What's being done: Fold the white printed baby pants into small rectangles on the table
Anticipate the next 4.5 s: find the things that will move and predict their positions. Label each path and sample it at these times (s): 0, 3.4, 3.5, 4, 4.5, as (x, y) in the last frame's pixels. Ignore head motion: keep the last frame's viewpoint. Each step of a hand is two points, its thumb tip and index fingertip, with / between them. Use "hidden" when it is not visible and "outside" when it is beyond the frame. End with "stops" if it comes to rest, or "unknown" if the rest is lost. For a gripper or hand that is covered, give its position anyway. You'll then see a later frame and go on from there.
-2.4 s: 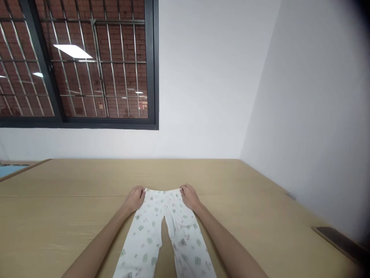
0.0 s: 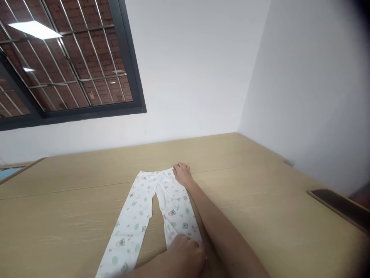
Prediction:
white printed baby pants: (154, 215) (147, 226) (146, 223) (149, 230) (143, 226)
right hand: (174, 169)/(173, 169) (147, 218)/(140, 208) (145, 267)/(142, 248) outside (157, 249)/(151, 241)

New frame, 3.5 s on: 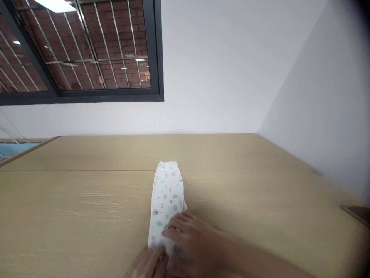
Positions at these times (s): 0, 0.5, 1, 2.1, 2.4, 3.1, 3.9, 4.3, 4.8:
white printed baby pants: (168, 215) (170, 222) (176, 220) (171, 201) (169, 198) (171, 204) (169, 194) (168, 191) (168, 186)
right hand: (170, 258)/(164, 239) (182, 273)/outside (194, 247)/(185, 237) (156, 229)/(144, 214) (159, 219)/(150, 205) (170, 185)/(164, 175) (182, 196)/(176, 197) (177, 181)/(179, 184) (166, 195)/(158, 181)

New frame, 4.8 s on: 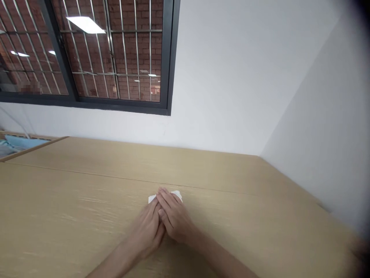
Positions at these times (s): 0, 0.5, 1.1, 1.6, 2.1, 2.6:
white printed baby pants: (165, 201) (164, 205) (168, 203) (170, 213) stops
left hand: (160, 218)/(165, 200) (164, 226)/(162, 202) (151, 210)/(159, 198) (162, 219)/(159, 206) (174, 254)/(174, 247) (169, 241)/(174, 228)
right hand: (162, 210)/(156, 194) (168, 214)/(165, 196) (178, 211)/(170, 197) (180, 189)/(182, 182) (159, 233)/(149, 225) (171, 204)/(167, 190)

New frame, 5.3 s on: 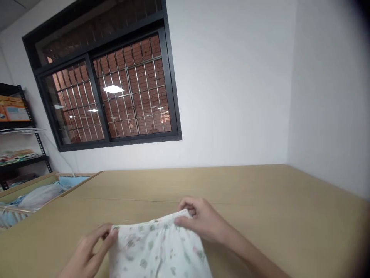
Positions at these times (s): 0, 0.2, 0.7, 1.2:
white printed baby pants: (157, 252) (191, 240) (202, 237) (201, 237)
right hand: (177, 222)/(178, 217) (204, 196)/(201, 199) (215, 203)/(210, 202) (213, 195)/(209, 195)

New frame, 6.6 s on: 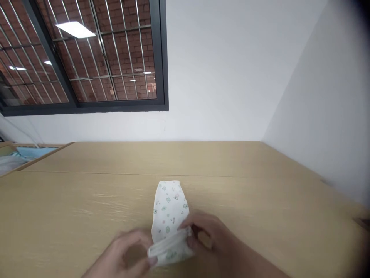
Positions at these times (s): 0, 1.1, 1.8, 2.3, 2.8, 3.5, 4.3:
white printed baby pants: (171, 222) (171, 204) (170, 208) (173, 205) (171, 190) (171, 186) (171, 189)
right hand: (191, 238)/(181, 233) (160, 245)/(145, 230) (170, 199)/(162, 187) (190, 243)/(178, 211) (181, 180)/(180, 183) (167, 195)/(165, 180) (182, 201)/(172, 182)

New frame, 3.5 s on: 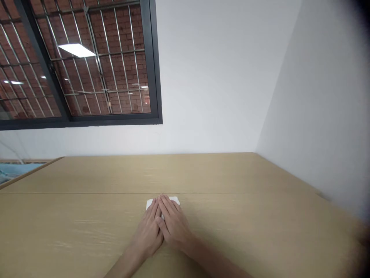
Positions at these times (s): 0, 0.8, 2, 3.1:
white printed baby pants: (163, 207) (163, 210) (166, 215) (166, 222)
left hand: (161, 220)/(164, 201) (158, 226)/(156, 203) (176, 262)/(179, 245) (153, 218)/(149, 229)
right hand: (159, 219)/(156, 200) (175, 225)/(165, 202) (157, 230)/(146, 218) (173, 207)/(170, 197)

